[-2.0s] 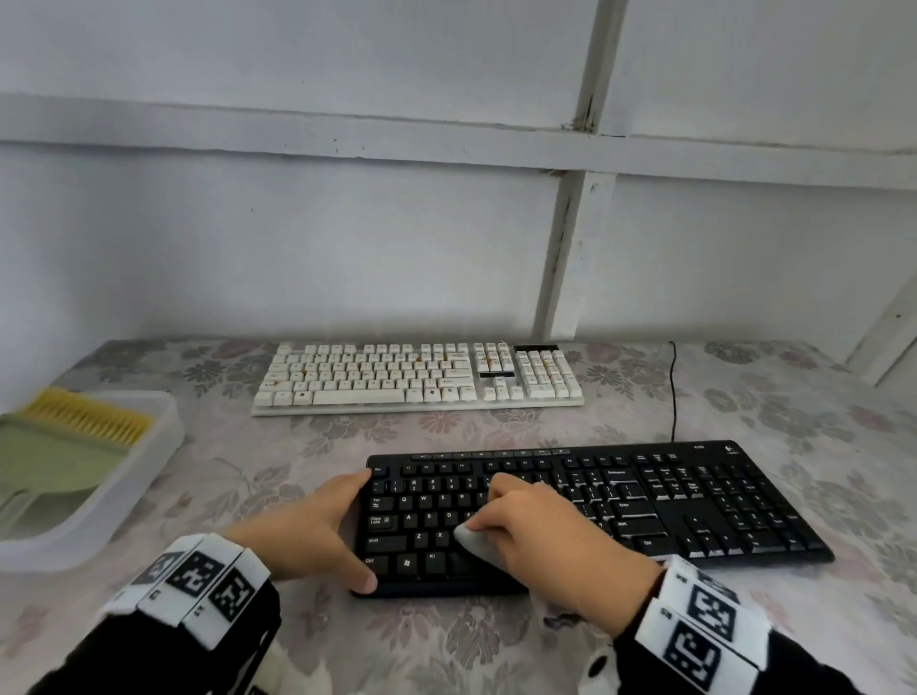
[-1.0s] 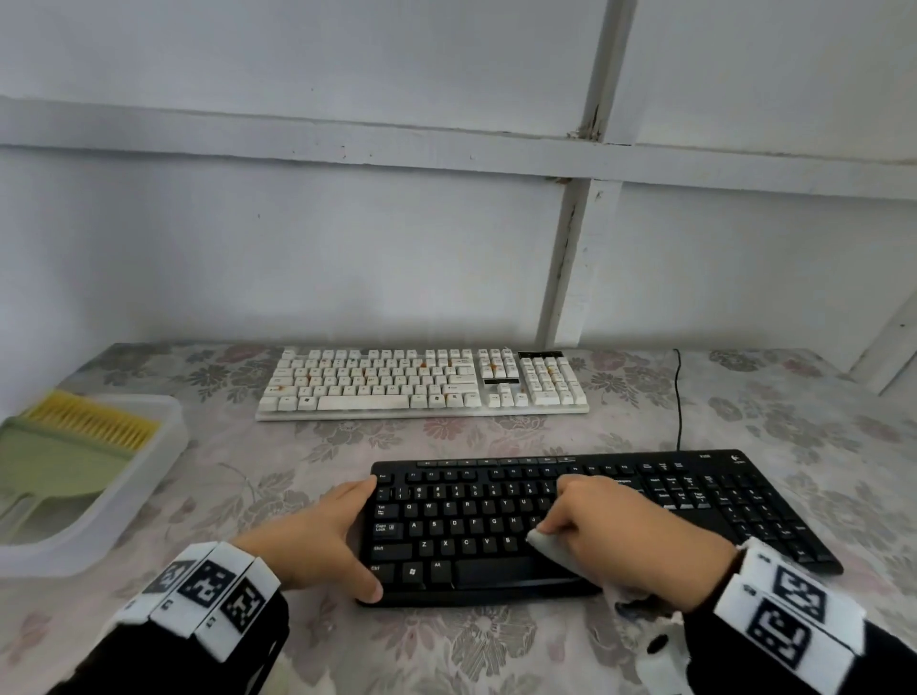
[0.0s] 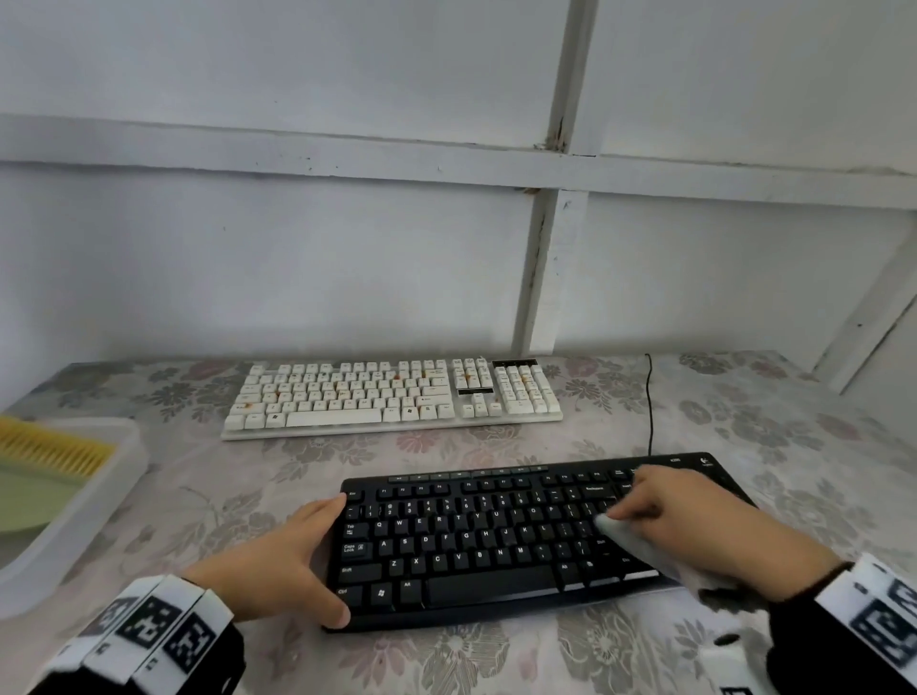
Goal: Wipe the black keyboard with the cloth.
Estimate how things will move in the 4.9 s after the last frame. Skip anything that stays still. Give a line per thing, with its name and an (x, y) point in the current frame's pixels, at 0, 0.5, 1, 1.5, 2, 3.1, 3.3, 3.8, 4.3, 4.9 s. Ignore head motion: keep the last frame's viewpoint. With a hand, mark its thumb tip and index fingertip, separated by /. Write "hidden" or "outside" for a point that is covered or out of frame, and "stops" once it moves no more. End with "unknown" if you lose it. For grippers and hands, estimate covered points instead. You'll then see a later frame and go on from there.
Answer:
grey cloth: (638, 546) (569, 566) (578, 560) (653, 565) (708, 551) (782, 545) (748, 532) (768, 546) (643, 541) (366, 602)
left hand: (354, 615)/(353, 485) (355, 613)/(355, 487) (352, 620)/(354, 489) (355, 619)/(354, 491) (348, 611)/(350, 491) (352, 612)/(352, 489) (354, 610)/(352, 488) (352, 612)/(352, 492) (354, 621)/(352, 488) (340, 628)/(348, 484)
right hand: (588, 513)/(600, 525) (546, 541)/(544, 553) (556, 534)/(533, 528) (617, 530)/(623, 547) (693, 525)/(665, 528) (750, 521)/(736, 535) (722, 506)/(703, 509) (724, 516)/(729, 539) (595, 509)/(586, 507) (380, 584)/(373, 601)

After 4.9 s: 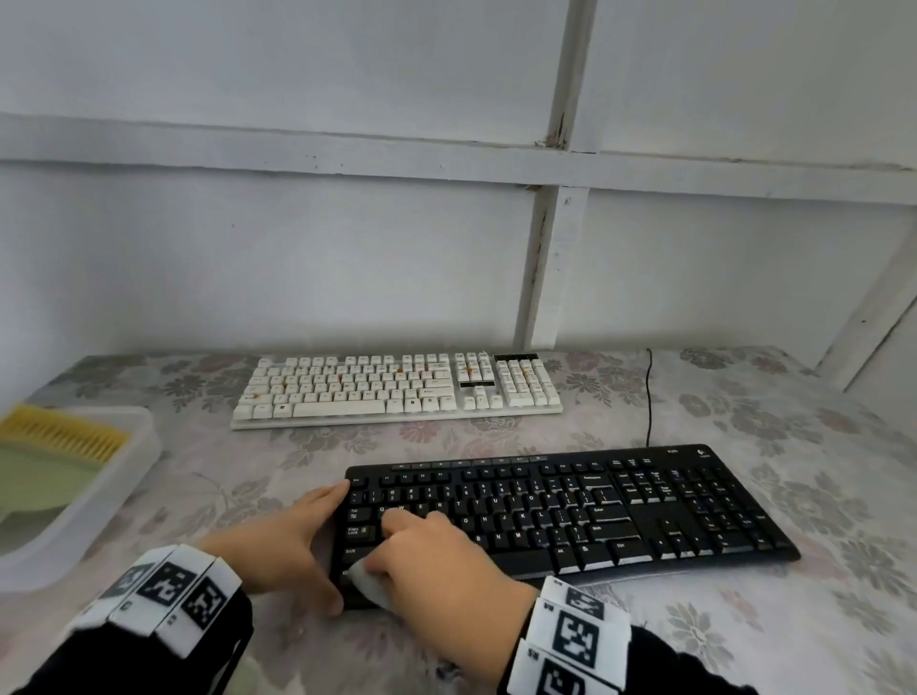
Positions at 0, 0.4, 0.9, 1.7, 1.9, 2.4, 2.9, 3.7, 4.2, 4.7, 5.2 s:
grey cloth: (368, 582) (497, 567) (374, 578) (540, 571) (576, 558) (353, 586) (521, 568) (652, 556) (708, 551) (651, 554) (708, 545)
left hand: (343, 606)/(352, 472) (346, 605)/(351, 475) (346, 614)/(356, 476) (344, 610)/(353, 477) (342, 610)/(352, 478) (337, 602)/(372, 490) (345, 610)/(353, 477) stops
right hand: (381, 565)/(374, 581) (495, 539)/(508, 558) (358, 558)/(365, 573) (541, 555)/(519, 552) (565, 534)/(539, 529) (352, 558)/(358, 556) (530, 550)/(521, 554) (658, 549)/(647, 549) (680, 515)/(674, 521) (667, 555)/(655, 550) (702, 533)/(683, 533)

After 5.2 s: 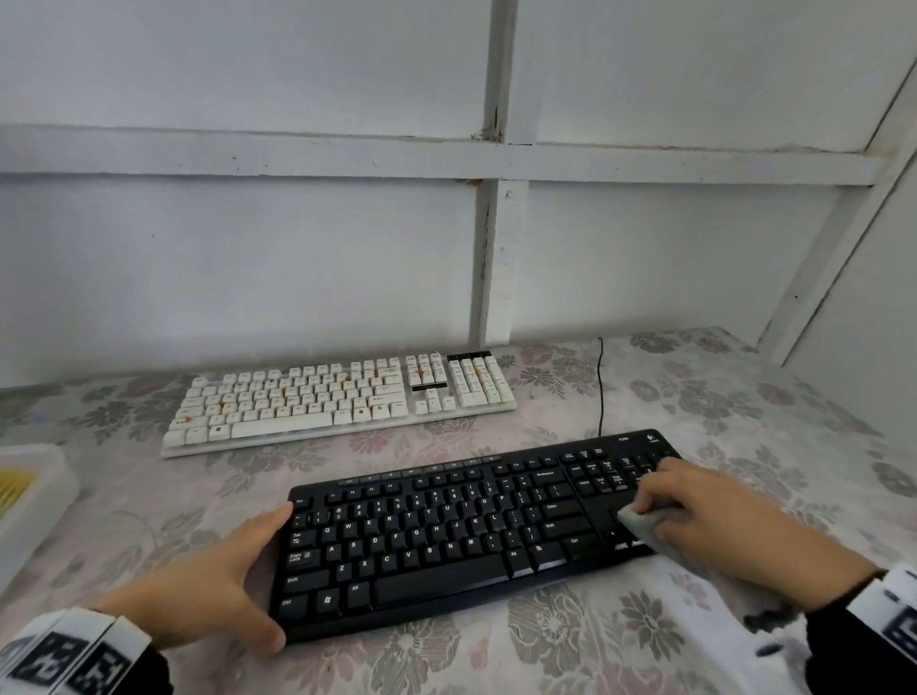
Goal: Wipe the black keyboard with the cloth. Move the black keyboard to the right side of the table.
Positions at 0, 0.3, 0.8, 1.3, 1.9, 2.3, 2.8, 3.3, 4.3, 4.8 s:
grey cloth: (656, 532) (630, 555) (733, 530) (766, 508) (697, 467) (756, 524) (607, 516) (270, 536) (364, 619) (237, 558)
left hand: (282, 645)/(298, 503) (280, 656)/(301, 502) (283, 642)/(298, 505) (283, 645)/(299, 504) (306, 642)/(310, 486) (307, 661)/(315, 492) (295, 646)/(324, 512) (284, 627)/(224, 495) (223, 573)/(242, 492) (49, 536)/(78, 485)
right hand: (651, 520)/(632, 523) (631, 550)/(615, 552) (751, 542)/(723, 533) (744, 499)/(708, 461) (673, 441)/(665, 448) (731, 507)/(715, 505) (578, 489)/(541, 492) (252, 541)/(271, 534) (307, 556)/(283, 567) (228, 492)/(220, 484)

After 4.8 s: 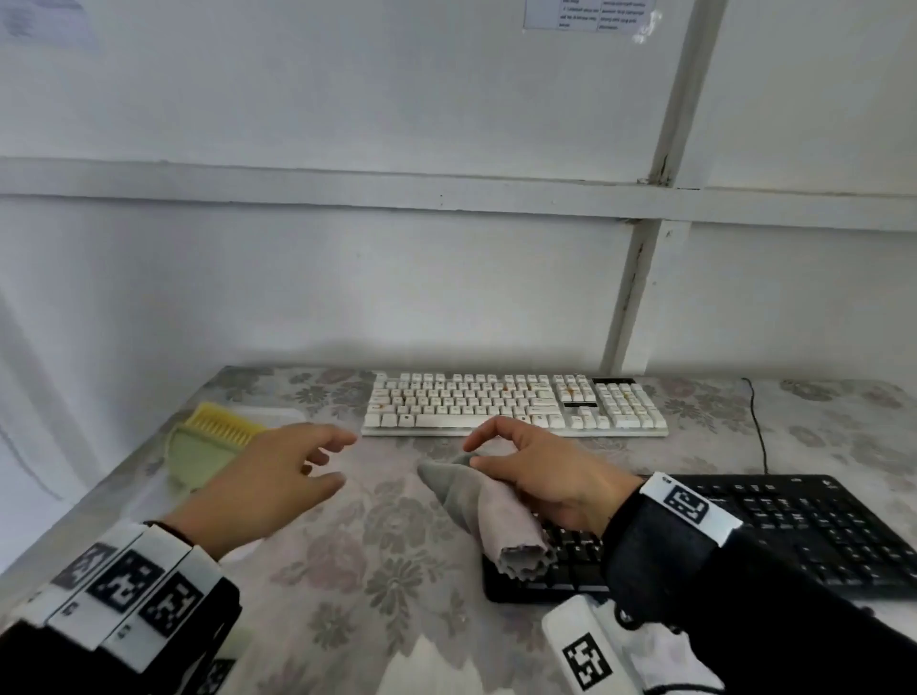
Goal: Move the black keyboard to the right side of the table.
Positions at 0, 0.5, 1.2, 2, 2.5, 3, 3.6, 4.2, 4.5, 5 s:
black keyboard: (724, 533) (724, 533) (724, 533) (724, 533) (724, 533) (724, 533) (724, 533) (667, 541) (642, 543) (779, 495)
grey cloth: (487, 513) (323, 487) (234, 460) (224, 504) (233, 497) (233, 497) hidden hidden hidden hidden
green brush with yellow bristles: (209, 443) (209, 443) (205, 440) (195, 409) (227, 438) (228, 451) (252, 440) stops
left hand: (345, 471)/(363, 437) (183, 456)/(210, 408) (175, 428)/(190, 403) (149, 388)/(168, 360) (170, 424)/(191, 398) (237, 421)/(248, 393) (509, 509)/(491, 458) (593, 626)/(517, 515) unknown
right hand: (462, 462)/(459, 453) (344, 449)/(329, 444) (241, 432)/(263, 412) (253, 453)/(264, 440) (299, 427)/(310, 417) (432, 455)/(445, 435) (806, 530)/(821, 489) (884, 601)/(868, 533) (892, 599)/(863, 533) outside

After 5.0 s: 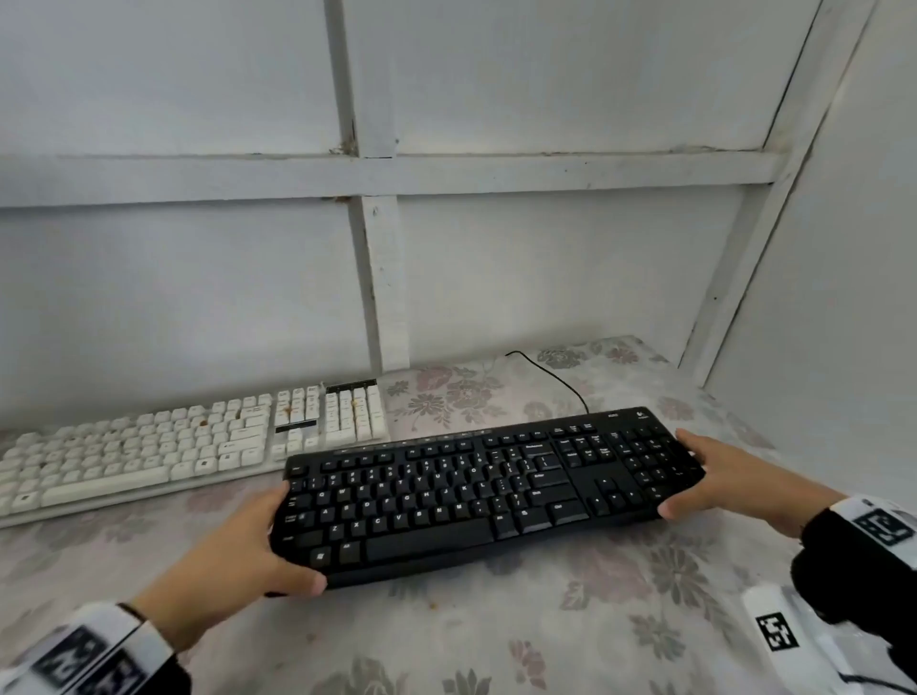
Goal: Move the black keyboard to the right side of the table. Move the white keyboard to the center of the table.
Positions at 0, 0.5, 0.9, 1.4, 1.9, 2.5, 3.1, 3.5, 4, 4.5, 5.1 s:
black keyboard: (487, 492) (573, 420) (549, 404) (538, 401) (540, 395) (533, 393) (562, 381) stops
white keyboard: (186, 450) (186, 450) (186, 450) (186, 450) (186, 450) (186, 450) (186, 450) (221, 441) (202, 447) (197, 488) (272, 551)
left hand: (327, 611)/(318, 484) (475, 482)/(440, 417) (466, 457)/(441, 410) (444, 445)/(405, 392) (447, 435)/(424, 410) (441, 425)/(414, 391) (218, 456)/(198, 412) (82, 502)/(51, 459) (46, 518)/(39, 475) (10, 582)/(2, 538) (59, 678)/(34, 619)
right hand: (672, 510)/(657, 449) (721, 436)/(701, 397) (684, 409)/(670, 378) (667, 404)/(661, 373) (660, 401)/(674, 379) (642, 396)/(657, 369) (376, 434)/(397, 397) (331, 449)/(369, 406) (346, 458)/(337, 423) (359, 485)/(363, 441) (457, 564)/(458, 503)

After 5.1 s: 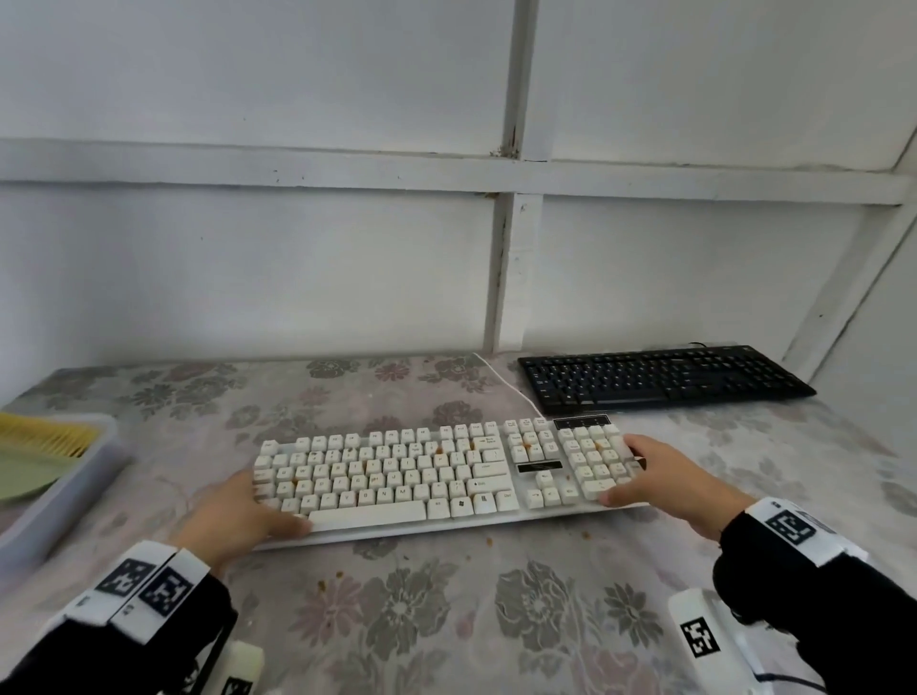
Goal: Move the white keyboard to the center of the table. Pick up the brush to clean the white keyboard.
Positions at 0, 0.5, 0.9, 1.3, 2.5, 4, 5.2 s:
white keyboard: (444, 477) (469, 494) (467, 498) (461, 498) (461, 498) (465, 505) (434, 504)
green brush with yellow bristles: (34, 451) (34, 451) (34, 451) (34, 451) (7, 464) (639, 429) (624, 450)
left hand: (316, 536)/(295, 491) (337, 550)/(321, 497) (335, 552)/(305, 497) (261, 524)/(232, 444) outside (302, 551)/(296, 437) (231, 593)/(245, 473)
right hand: (605, 507)/(601, 459) (635, 533)/(634, 485) (637, 533)/(638, 490) (490, 486)/(520, 411) outside (659, 406)/(654, 392) (645, 429)/(640, 412)

